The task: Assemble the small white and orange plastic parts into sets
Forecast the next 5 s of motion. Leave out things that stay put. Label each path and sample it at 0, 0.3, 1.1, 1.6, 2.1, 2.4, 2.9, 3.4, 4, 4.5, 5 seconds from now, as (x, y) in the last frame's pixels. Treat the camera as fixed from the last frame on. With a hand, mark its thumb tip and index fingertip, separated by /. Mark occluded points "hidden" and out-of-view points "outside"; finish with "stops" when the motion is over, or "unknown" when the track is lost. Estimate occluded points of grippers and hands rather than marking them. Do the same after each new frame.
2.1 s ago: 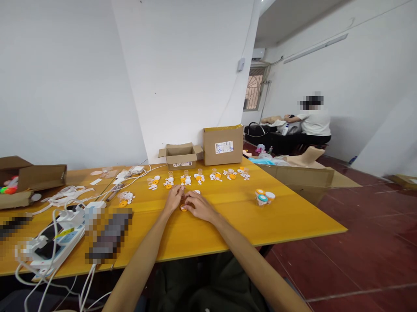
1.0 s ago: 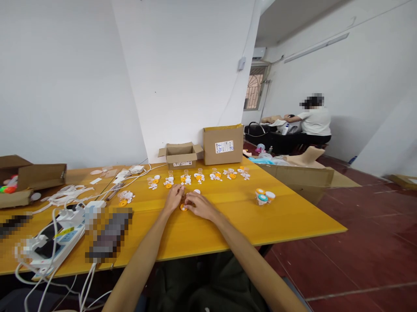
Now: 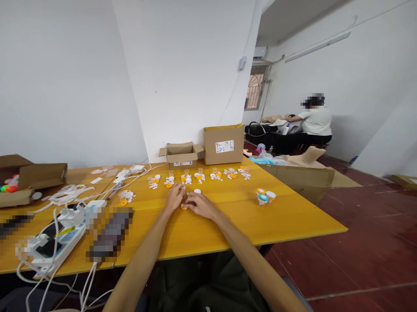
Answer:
left hand: (184, 187)/(187, 189) (179, 184)/(180, 188) (189, 209)/(184, 205) stops

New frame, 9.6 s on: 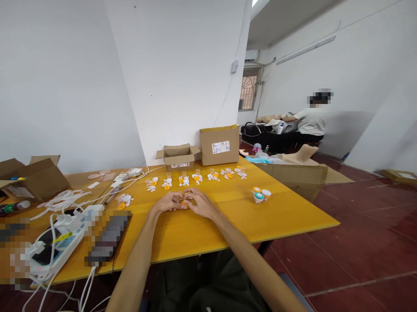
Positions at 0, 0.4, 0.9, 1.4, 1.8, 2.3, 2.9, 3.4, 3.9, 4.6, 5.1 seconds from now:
orange round lid: (184, 204) (189, 199) (200, 196) (236, 195) stops
left hand: (188, 209)/(185, 203) (191, 203)/(189, 196) (191, 209)/(186, 209) (190, 204)/(186, 206) (192, 201)/(188, 202) (191, 199)/(187, 201) (185, 198)/(187, 200) (183, 202)/(185, 204) (184, 202)/(186, 204) (185, 192)/(185, 191) (179, 186)/(183, 185)
right hand: (185, 202)/(183, 203) (188, 194)/(189, 194) (202, 194)/(199, 195) (195, 191)/(195, 194) (182, 203)/(186, 201) (184, 202)/(188, 201) (190, 197)/(188, 198) (190, 200)/(190, 202) (190, 200)/(189, 201) (196, 190)/(193, 191) (182, 199)/(184, 191)

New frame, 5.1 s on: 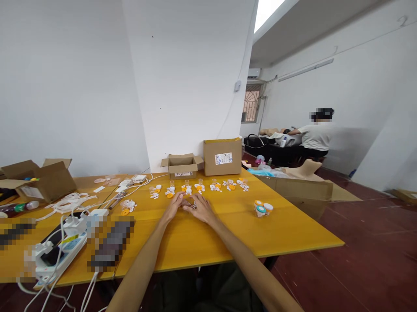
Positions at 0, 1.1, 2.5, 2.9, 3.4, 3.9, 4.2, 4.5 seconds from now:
bunch of small white plastic parts: (193, 207) hidden hidden hidden (229, 202) stops
small cup with teal and white lid: (261, 211) (261, 211) (261, 211) (261, 211) (261, 211) (261, 211) (246, 213) (228, 217)
left hand: (182, 194)/(186, 193) (179, 193)/(182, 199) (180, 197)/(181, 203) (181, 197)/(182, 203) (181, 198)/(182, 205) (182, 198)/(183, 205) (183, 198)/(184, 206) (188, 201)/(189, 208)
right hand: (184, 207)/(187, 199) (197, 202)/(198, 202) (220, 195)/(222, 194) (221, 196)/(217, 192) (217, 214)/(212, 201) (252, 212)/(252, 202) (250, 215)/(248, 207) (225, 218)/(222, 213)

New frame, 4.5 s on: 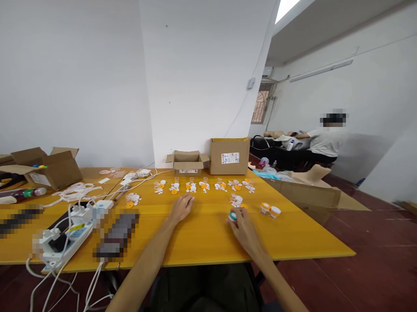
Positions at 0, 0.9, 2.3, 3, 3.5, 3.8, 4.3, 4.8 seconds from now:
small cup with teal and white lid: (233, 217) (193, 202) (189, 204) (190, 204) (189, 202) (189, 205) stops
left hand: (193, 198)/(193, 205) (195, 200)/(197, 200) (190, 208)/(190, 202) (191, 207)/(191, 203) (190, 207)/(190, 202) (191, 208)/(191, 204) stops
right hand: (229, 218)/(227, 212) (190, 207)/(193, 200) (191, 202)/(191, 203) (190, 206)/(192, 204) (190, 207)/(191, 202) (191, 205)/(192, 205) (191, 209)/(190, 204) (190, 207)/(188, 201)

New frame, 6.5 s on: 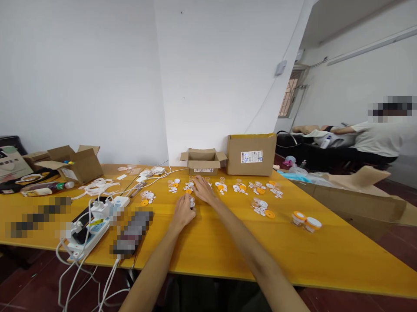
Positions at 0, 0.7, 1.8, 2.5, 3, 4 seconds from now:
small cup with teal and white lid: (192, 203) hidden hidden (166, 197) (166, 198) hidden
pile of white and orange parts: (173, 185) (172, 184) (168, 188) (165, 188) (177, 194) (209, 210)
left hand: (190, 208)/(192, 202) (172, 206)/(171, 195) (169, 207)/(163, 192) stops
right hand: (191, 187)/(188, 183) (163, 186)/(167, 182) (164, 188)/(164, 187) (164, 189)/(161, 187) (165, 189)/(163, 190) (206, 211)/(205, 213)

